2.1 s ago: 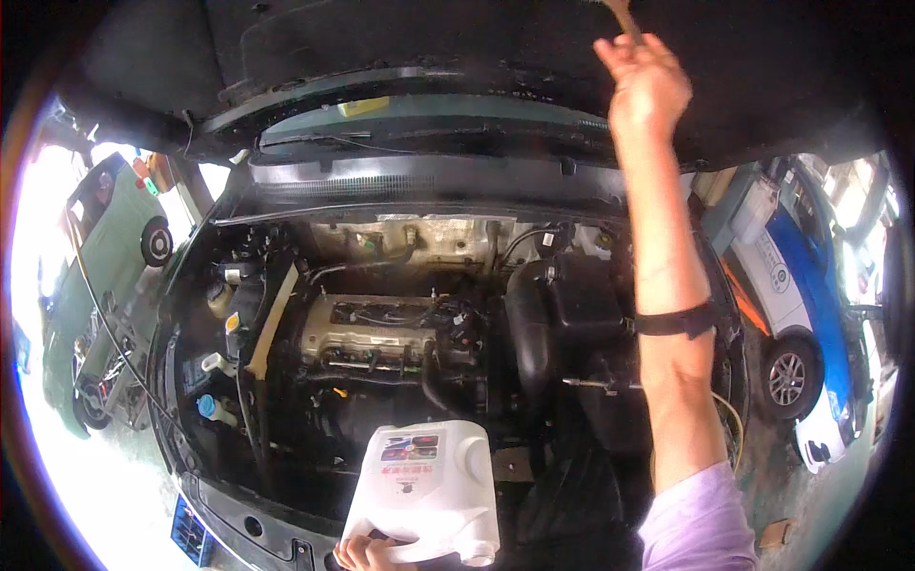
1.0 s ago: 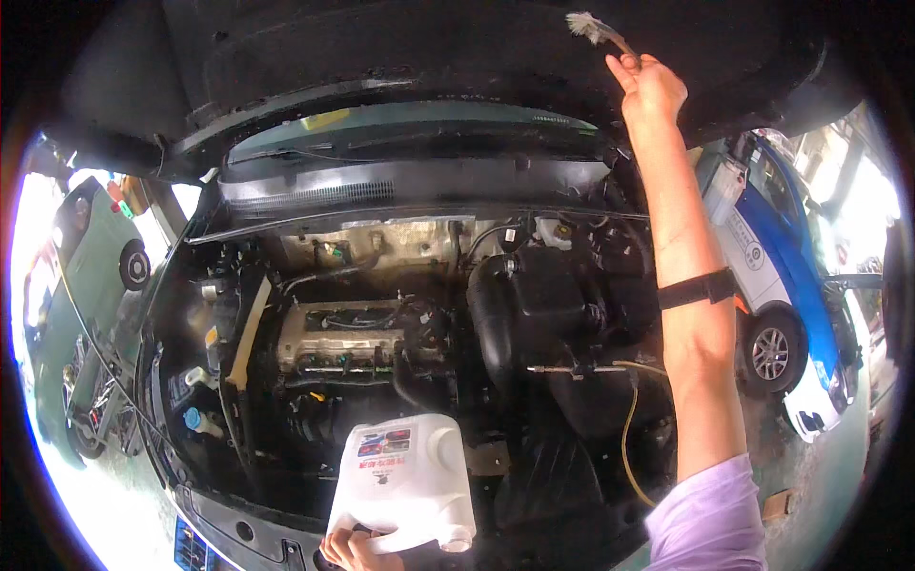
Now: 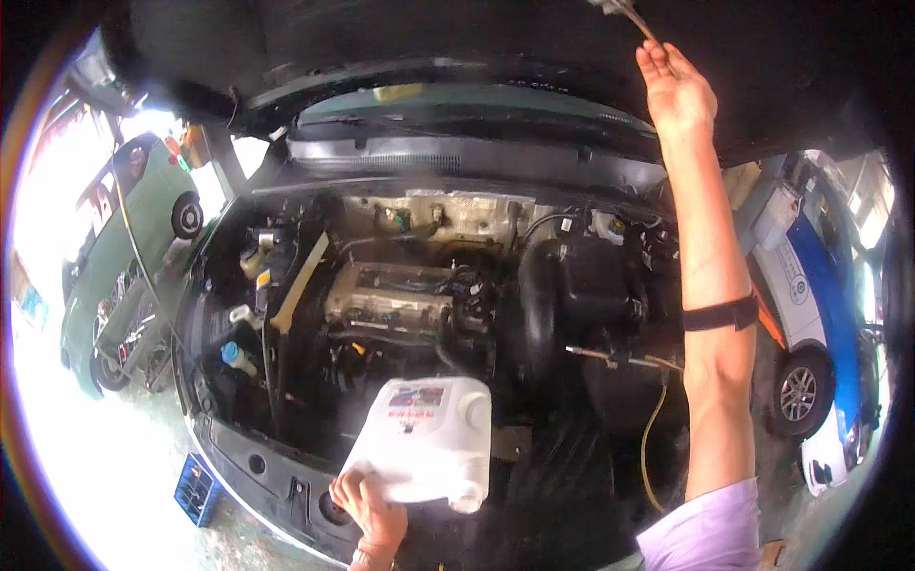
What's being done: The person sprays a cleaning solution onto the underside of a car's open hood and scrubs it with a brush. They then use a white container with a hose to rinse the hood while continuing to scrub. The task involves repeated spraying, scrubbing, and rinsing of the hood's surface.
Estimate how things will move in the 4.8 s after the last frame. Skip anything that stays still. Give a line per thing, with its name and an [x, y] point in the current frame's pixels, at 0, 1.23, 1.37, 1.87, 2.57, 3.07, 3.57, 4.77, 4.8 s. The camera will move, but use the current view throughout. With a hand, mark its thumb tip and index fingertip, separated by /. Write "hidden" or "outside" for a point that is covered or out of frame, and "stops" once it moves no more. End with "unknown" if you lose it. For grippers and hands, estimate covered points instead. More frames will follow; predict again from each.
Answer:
white plastic jug with label: [422, 441] [392, 434] [392, 433] [395, 435] [395, 433] [393, 435] [397, 440] [401, 447] [401, 447]
wooden-handled brush with white bristles: [629, 16] outside outside [638, 18] [554, 5] [644, 19] [563, 59] [481, 67] [469, 67]
left hand: [385, 490]/[377, 479] [337, 460]/[327, 447] [331, 464]/[329, 447] [328, 466]/[326, 451] [329, 469]/[322, 450] [323, 470]/[321, 453] [327, 476]/[326, 463] [324, 482]/[327, 470] [324, 482]/[326, 471]
right hand: [674, 52]/[664, 47] [588, 7]/[602, 0] [448, 14]/[457, 3] [619, 34]/[619, 31] [578, 23]/[578, 14] [647, 54]/[659, 40] [541, 70]/[567, 63] [489, 84]/[487, 83] [470, 83]/[467, 83]

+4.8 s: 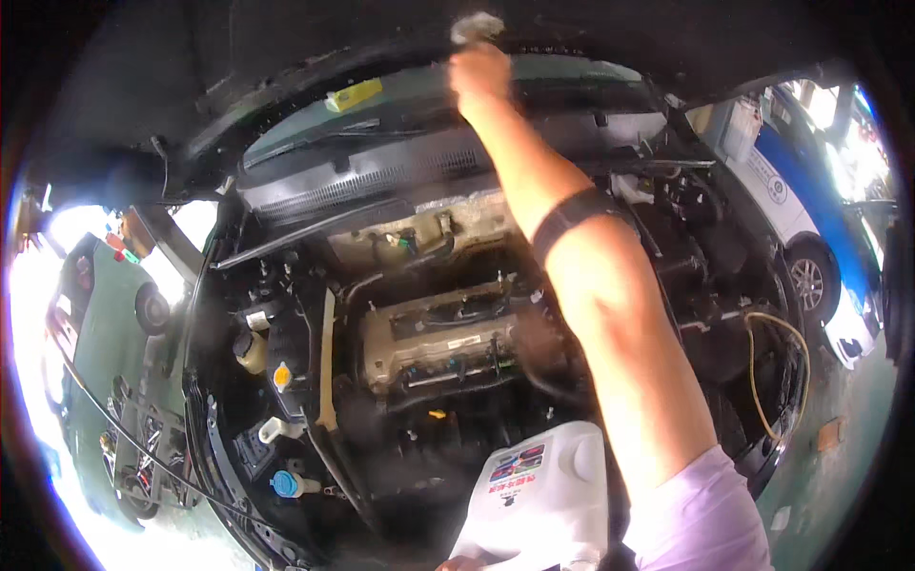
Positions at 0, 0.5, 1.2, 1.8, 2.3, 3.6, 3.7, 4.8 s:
wooden-handled brush with white bristles: [479, 37] [506, 28] [434, 36] [438, 6] outside [429, 37] [362, 53] [297, 48]
left hand: outside/[473, 563] outside/[475, 560] outside/[477, 564] outside/[476, 558] outside/[475, 557] outside/[488, 556] outside/[489, 557] [510, 569]/[496, 553]
right hand: [483, 56]/[480, 57] [500, 40]/[495, 37] [468, 48]/[468, 44] [475, 12]/outside outside [433, 50]/[437, 42] [363, 62]/[370, 56] [331, 51]/[336, 41]

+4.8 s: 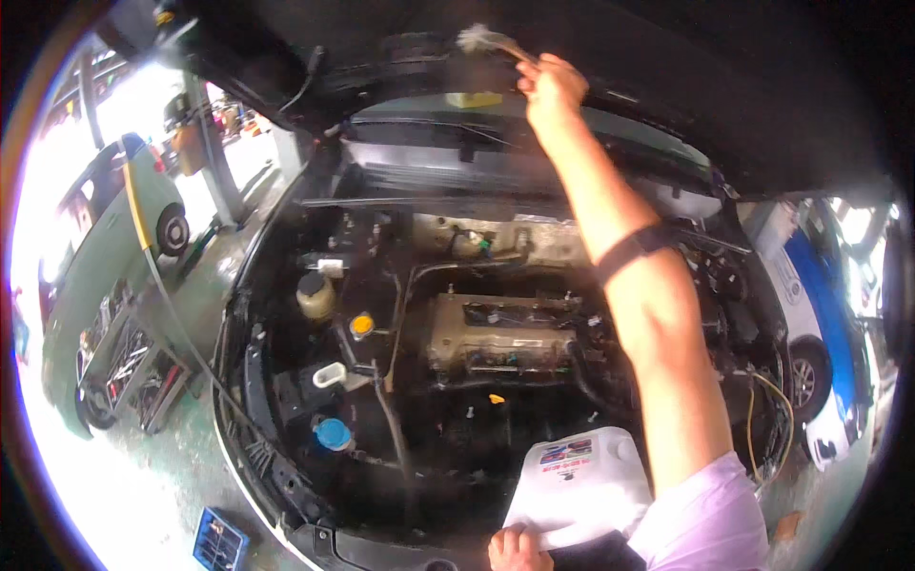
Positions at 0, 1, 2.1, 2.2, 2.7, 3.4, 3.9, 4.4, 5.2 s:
white plastic jug with label: [578, 488] [577, 489] [472, 516] [465, 514] [464, 494] [463, 497] [465, 496] [460, 496] [469, 494]
wooden-handled brush with white bristles: [502, 44] [603, 107] [559, 177] [518, 156] [466, 72] [395, 59] [407, 46] [374, 41] outside
left hand: [538, 552]/[533, 533] [551, 539]/[547, 523] [396, 524]/[398, 508] [393, 528]/[391, 510] [412, 549]/[405, 530] [409, 551]/[405, 532] [406, 548]/[399, 525] [402, 545]/[396, 521] [403, 541]/[400, 519]
right hand: [532, 63]/[534, 56] [628, 112]/[623, 114] [606, 193]/[599, 189] [564, 174]/[559, 171] [473, 85]/[472, 86] [428, 64]/[435, 52] [432, 50]/[437, 40] [414, 43]/[411, 36] outside

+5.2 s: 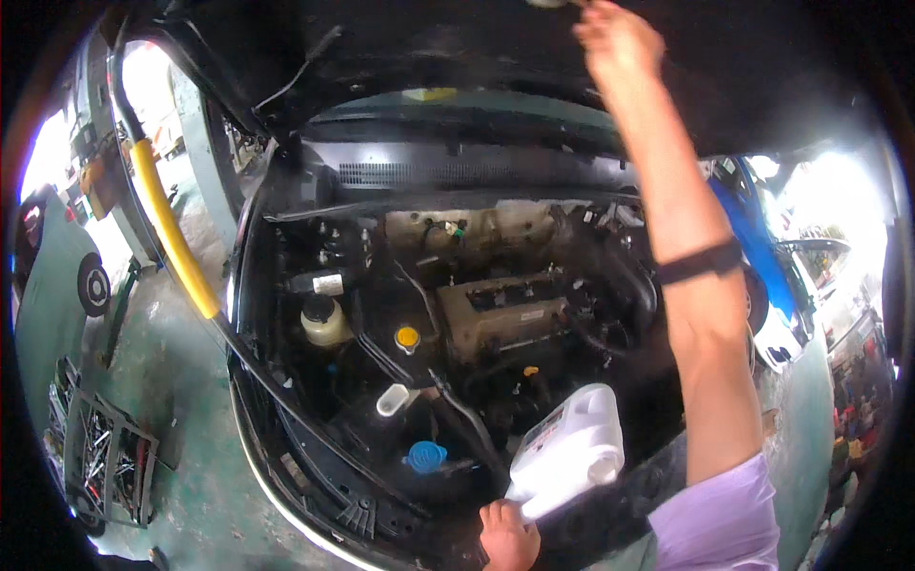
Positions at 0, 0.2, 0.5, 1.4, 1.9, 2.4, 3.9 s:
white plastic jug with label: [568, 453] [564, 452] [568, 455] [625, 420] [629, 425] [710, 344] [743, 378]
wooden-handled brush with white bristles: [563, 3] [580, 71] [593, 205] [728, 403] [718, 428] [747, 426] [765, 363]
left hand: [524, 522]/[516, 505] [524, 519]/[517, 501] [520, 515]/[514, 499] [589, 453]/[593, 447] [586, 449]/[592, 440] [682, 383]/[684, 376] [715, 456]/[720, 448]
right hand: [593, 9]/[584, 7] [489, 42]/[485, 44] [655, 219]/[638, 209] [749, 423]/[742, 414] [739, 448]/[734, 440] [762, 451]/[759, 442] [779, 385]/[774, 375]

